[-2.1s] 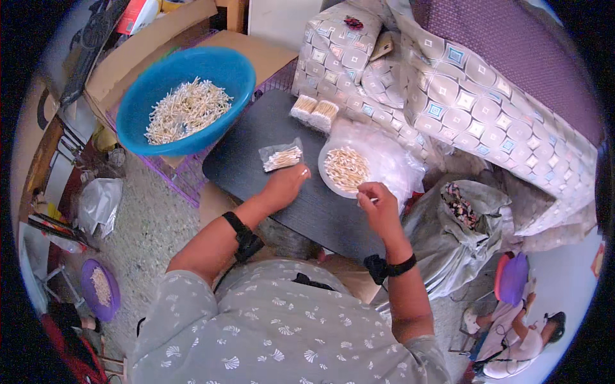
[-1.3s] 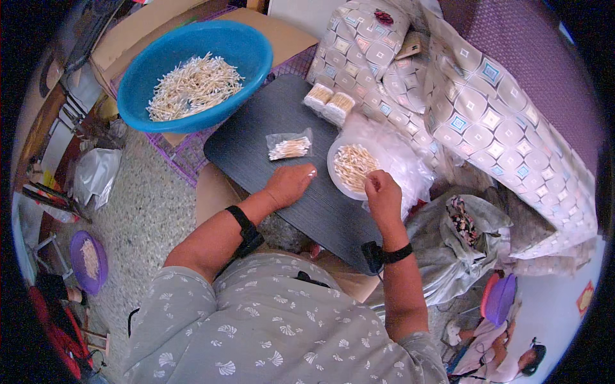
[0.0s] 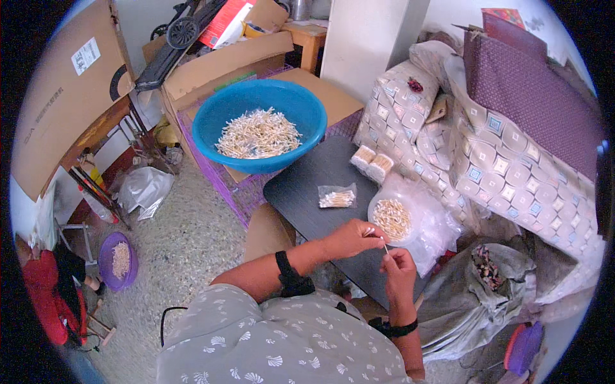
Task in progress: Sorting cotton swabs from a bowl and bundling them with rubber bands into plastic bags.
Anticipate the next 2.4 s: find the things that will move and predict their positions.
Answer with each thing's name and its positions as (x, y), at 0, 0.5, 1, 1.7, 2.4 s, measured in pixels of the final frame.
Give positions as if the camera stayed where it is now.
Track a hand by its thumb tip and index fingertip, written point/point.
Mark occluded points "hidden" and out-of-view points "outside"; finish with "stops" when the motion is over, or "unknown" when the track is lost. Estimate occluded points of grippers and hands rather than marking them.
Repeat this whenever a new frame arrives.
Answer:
right hand: (388, 255)/(385, 254) (393, 255)/(392, 256) (392, 253)/(395, 252) (385, 255)/(387, 253) (375, 259)/(378, 259)

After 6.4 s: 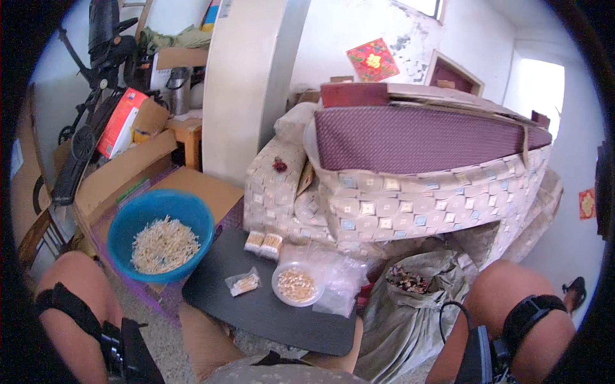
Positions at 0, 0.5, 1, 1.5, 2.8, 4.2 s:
small bunch of cotton swabs: hidden hidden hidden (284, 273) (288, 270) (273, 281)
wooden cotton swab: hidden hidden hidden hidden (299, 272) (301, 286)

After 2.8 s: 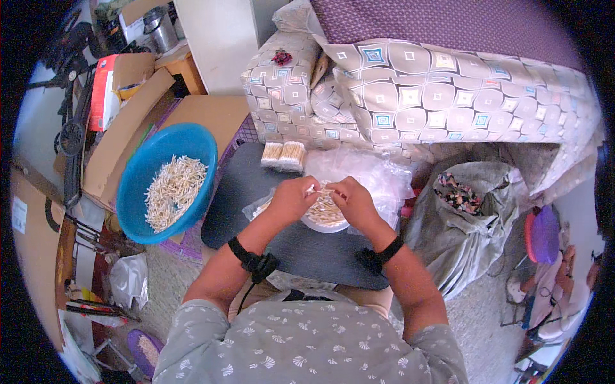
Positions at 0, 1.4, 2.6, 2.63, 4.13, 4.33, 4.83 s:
small bunch of cotton swabs: (310, 189) (287, 212) (287, 219) (287, 219) (276, 208) (294, 221) (299, 229)
wooden cotton swab: (326, 190) (325, 215) (314, 221) (314, 221) hidden hidden hidden
left hand: (319, 194)/(314, 189) (313, 213)/(321, 212) (315, 223)/(321, 222) (314, 222)/(321, 221) (285, 205)/(292, 213) (295, 219)/(296, 218) (298, 229)/(300, 223)
right hand: (333, 196)/(332, 189) (332, 220)/(335, 218) (319, 233)/(320, 228) (320, 233)/(320, 228) (342, 225)/(343, 220) (343, 210)/(342, 205) (320, 194)/(317, 189)

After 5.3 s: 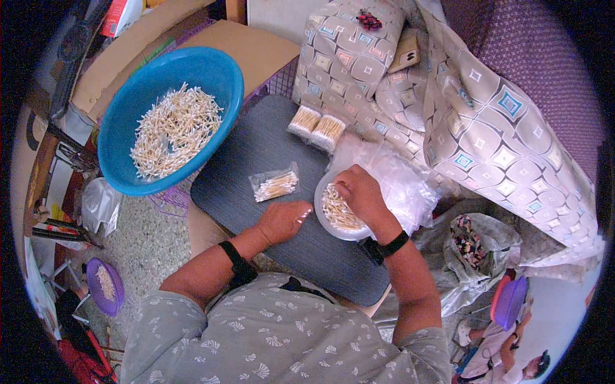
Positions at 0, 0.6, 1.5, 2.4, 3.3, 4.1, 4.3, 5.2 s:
small bunch of cotton swabs: (304, 216) (300, 207) (326, 230) (327, 237) (322, 230) (327, 230) (314, 218) (296, 205)
wooden cotton swab: hidden (354, 211) (340, 253) (362, 241) (344, 243) (338, 238) (325, 232) hidden
left hand: (303, 216)/(307, 209) (304, 207)/(306, 204) (350, 243)/(352, 243) (342, 246)/(339, 246) (346, 243)/(351, 242) (342, 237)/(343, 245) (330, 223)/(328, 236) (299, 203)/(302, 201)
right hand: (340, 186)/(340, 183) (358, 210)/(354, 209) (342, 256)/(334, 251) (356, 250)/(356, 249) (339, 255)/(340, 252) (339, 251)/(343, 244) (332, 254)/(336, 247) (355, 219)/(359, 210)

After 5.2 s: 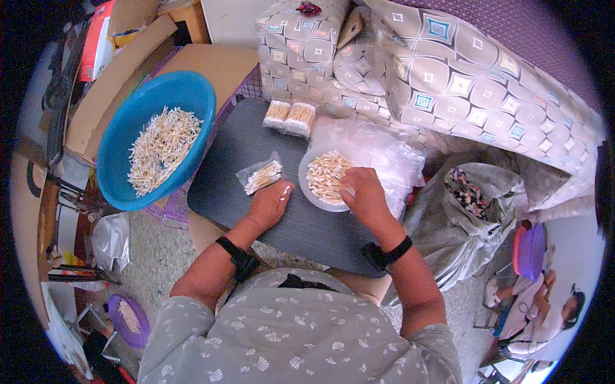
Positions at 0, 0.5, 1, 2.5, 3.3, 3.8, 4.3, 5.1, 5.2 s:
small bunch of cotton swabs: (285, 193) (286, 195) (283, 190) (302, 211) (302, 202) (304, 206) (314, 211) (277, 184) (282, 190)
wooden cotton swab: hidden hidden (344, 191) (329, 217) (334, 223) (328, 218) (328, 214) hidden hidden
left hand: (288, 191)/(291, 188) (288, 191)/(291, 188) (288, 186)/(289, 183) (327, 216)/(333, 217) (327, 212)/(330, 213) (330, 213)/(336, 215) (333, 216)/(335, 224) (286, 183)/(288, 180) (287, 188)/(288, 185)
right hand: (343, 192)/(344, 183) (338, 184)/(339, 179) (347, 188)/(343, 187) (335, 229)/(332, 229) (332, 229)/(333, 227) (330, 231)/(331, 231) (327, 229)/(334, 228) (343, 200)/(345, 195) (342, 192)/(344, 187)

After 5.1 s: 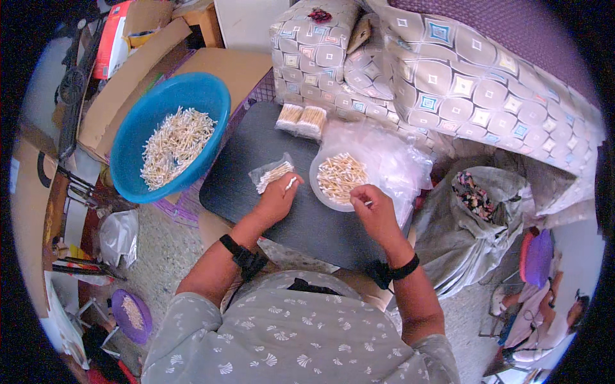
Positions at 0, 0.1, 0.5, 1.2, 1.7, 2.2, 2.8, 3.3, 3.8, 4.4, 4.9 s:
small bunch of cotton swabs: (290, 182) (295, 189) (300, 194) (304, 193) (302, 190) (298, 187) (295, 185) (297, 185) (305, 203) (315, 204) (311, 205)
wooden cotton swab: hidden hidden hidden hidden (354, 154) (355, 178) (345, 209) (340, 212) (345, 211) (349, 209) (344, 213)
left hand: (299, 182)/(301, 180) (300, 187)/(301, 185) (302, 192)/(303, 189) (304, 192)/(306, 190) (302, 190)/(302, 187) (300, 187)/(300, 183) (299, 185)/(298, 182) (299, 186)/(299, 181) (316, 207)/(318, 206) (336, 214)/(338, 211) (331, 211)/(333, 208)
right hand: (354, 200)/(356, 195) (353, 193)/(355, 187) (343, 170)/(342, 166) (340, 168)/(342, 165) (353, 158)/(353, 155) (364, 172)/(360, 174) (348, 207)/(347, 206) (342, 212)/(343, 209) (343, 211)/(346, 210) (354, 209)/(353, 207) (347, 215)/(347, 211)

